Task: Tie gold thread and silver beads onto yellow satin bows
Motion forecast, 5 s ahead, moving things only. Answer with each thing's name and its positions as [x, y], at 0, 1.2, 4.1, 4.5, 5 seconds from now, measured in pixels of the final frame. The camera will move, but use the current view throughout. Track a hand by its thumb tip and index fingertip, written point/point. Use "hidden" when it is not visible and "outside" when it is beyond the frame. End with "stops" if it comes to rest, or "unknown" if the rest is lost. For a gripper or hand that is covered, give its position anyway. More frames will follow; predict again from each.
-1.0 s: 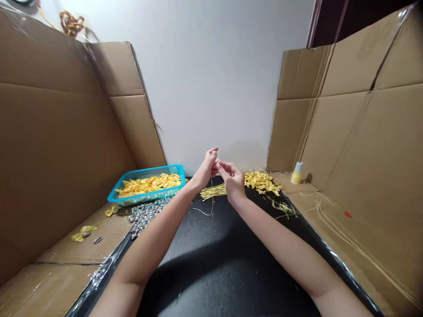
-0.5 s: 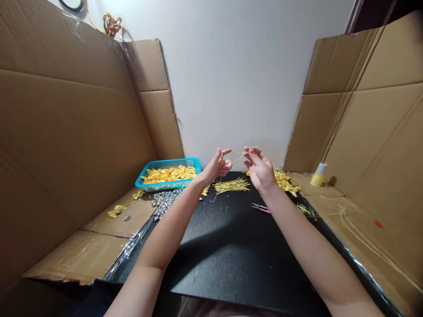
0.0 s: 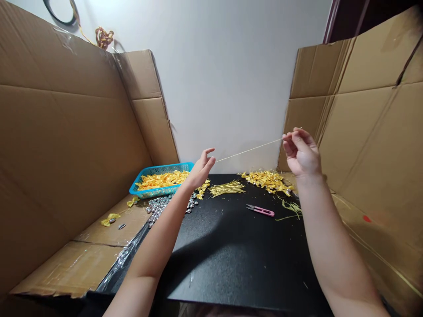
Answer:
gold thread with needle: [250, 150] hidden hidden [314, 145] [321, 145]
right hand: [292, 132]/[296, 131] [330, 131]/[333, 128] [329, 134]/[331, 131] [328, 129]/[329, 128] [335, 127]/[335, 127]

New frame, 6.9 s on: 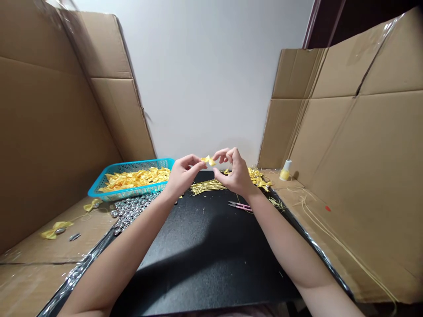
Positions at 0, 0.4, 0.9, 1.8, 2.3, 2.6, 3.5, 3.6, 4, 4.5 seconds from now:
gold thread with needle: [237, 198] [235, 195] [233, 195] [234, 196] [235, 195] [234, 195] [234, 194] [232, 194] [231, 196] [224, 213]
yellow satin bow: [208, 161] [211, 165] [210, 166] [210, 173] [210, 172] [211, 174] [211, 168] [212, 167] [212, 171] [214, 196]
left hand: [206, 163]/[203, 168] [206, 166]/[205, 158] [207, 163]/[205, 163] [211, 171]/[206, 174] [211, 169]/[204, 175] [213, 170]/[204, 177] [208, 160]/[208, 172] [212, 166]/[207, 174] [212, 169]/[206, 177] [216, 199]/[211, 203]
right hand: [215, 171]/[228, 166] [212, 161]/[231, 161] [211, 160]/[231, 161] [210, 169]/[229, 165] [210, 171]/[230, 163] [210, 173]/[230, 165] [217, 162]/[234, 162] [217, 162]/[233, 163] [214, 170]/[231, 165] [212, 193]/[231, 187]

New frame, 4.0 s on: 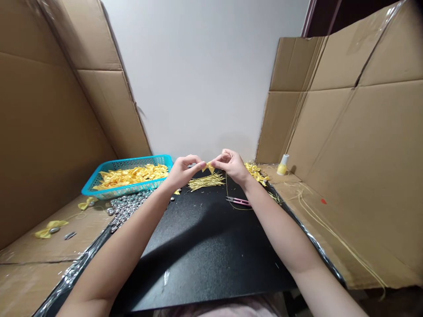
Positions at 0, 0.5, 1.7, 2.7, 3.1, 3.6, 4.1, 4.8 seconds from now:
gold thread with needle: [227, 191] [220, 208] [230, 231] [229, 231] [229, 230] [252, 208] stops
yellow satin bow: [208, 166] [210, 192] [218, 206] [217, 209] [218, 211] stops
left hand: [208, 164]/[202, 172] [212, 195]/[208, 199] [219, 210]/[220, 212] [217, 212]/[213, 212] [219, 211]/[216, 212] [219, 213]/[214, 213] [220, 214]/[215, 215] [220, 215]/[211, 217]
right hand: [209, 165]/[228, 160] [208, 189]/[228, 182] [226, 201]/[228, 210] [223, 211]/[222, 215] [225, 208]/[225, 214] [220, 217]/[220, 219] [219, 217]/[228, 228] [220, 217]/[228, 227]

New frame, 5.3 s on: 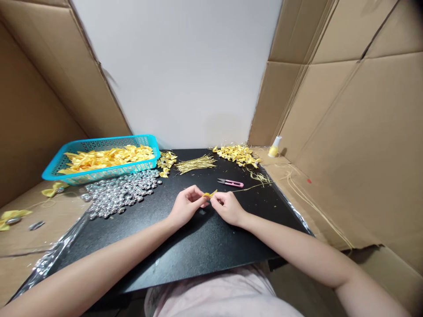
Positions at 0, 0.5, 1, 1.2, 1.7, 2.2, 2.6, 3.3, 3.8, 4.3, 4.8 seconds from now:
left hand: [211, 198]/[202, 199] [210, 199]/[203, 201] [210, 201]/[206, 204] [210, 201]/[206, 204] [208, 201]/[205, 199] [210, 200]/[207, 200] [205, 195]/[207, 186] [207, 201]/[214, 192] stops
right hand: [211, 200]/[219, 209] [211, 200]/[218, 208] [212, 201]/[219, 209] [212, 201]/[219, 209] [212, 199]/[220, 208] [211, 202]/[220, 210] [214, 197]/[216, 206] [213, 202]/[218, 211] [212, 202]/[218, 212] [212, 203]/[212, 213] [212, 203]/[208, 213]

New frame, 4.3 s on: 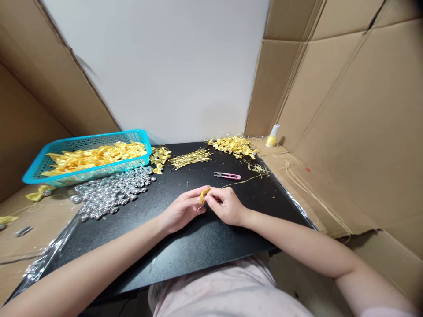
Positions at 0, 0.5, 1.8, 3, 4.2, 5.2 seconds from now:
left hand: [204, 200]/[209, 190] [202, 198]/[208, 190] [200, 202]/[202, 194] [204, 204]/[205, 195] [198, 200]/[200, 189] [198, 201]/[200, 190]

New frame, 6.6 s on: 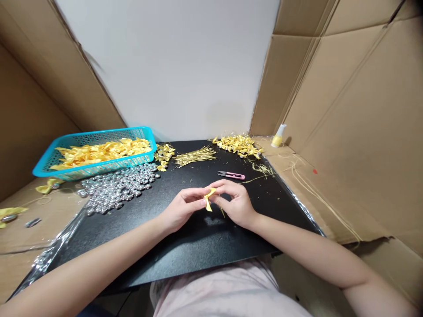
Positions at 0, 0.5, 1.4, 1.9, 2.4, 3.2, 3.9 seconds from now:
gold thread with needle: [248, 181] [225, 217] [226, 216] [225, 216] [218, 198] [285, 157] [240, 195]
left hand: [207, 203]/[210, 193] [210, 199]/[213, 188] [213, 202]/[216, 195] [214, 203]/[216, 199] [212, 202]/[216, 196] [212, 200]/[216, 194] [204, 196]/[210, 186]
right hand: [209, 197]/[209, 200] [209, 197]/[208, 196] [210, 200]/[207, 190] [209, 198]/[212, 202] [221, 183]/[221, 186] [415, 75]/outside [282, 146]/[288, 142]

